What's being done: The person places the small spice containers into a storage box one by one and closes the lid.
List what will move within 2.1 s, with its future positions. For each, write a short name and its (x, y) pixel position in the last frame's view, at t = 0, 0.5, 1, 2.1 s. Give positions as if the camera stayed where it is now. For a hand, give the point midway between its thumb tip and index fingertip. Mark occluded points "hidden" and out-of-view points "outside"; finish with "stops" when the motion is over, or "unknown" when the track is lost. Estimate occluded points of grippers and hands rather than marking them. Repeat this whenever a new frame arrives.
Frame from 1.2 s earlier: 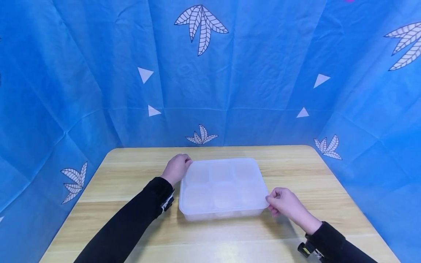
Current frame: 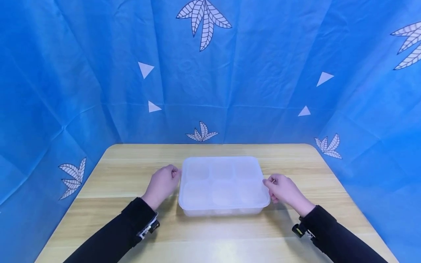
left hand: (174, 171) (178, 181) (179, 183) unknown
right hand: (261, 186) (256, 177) (257, 177) unknown

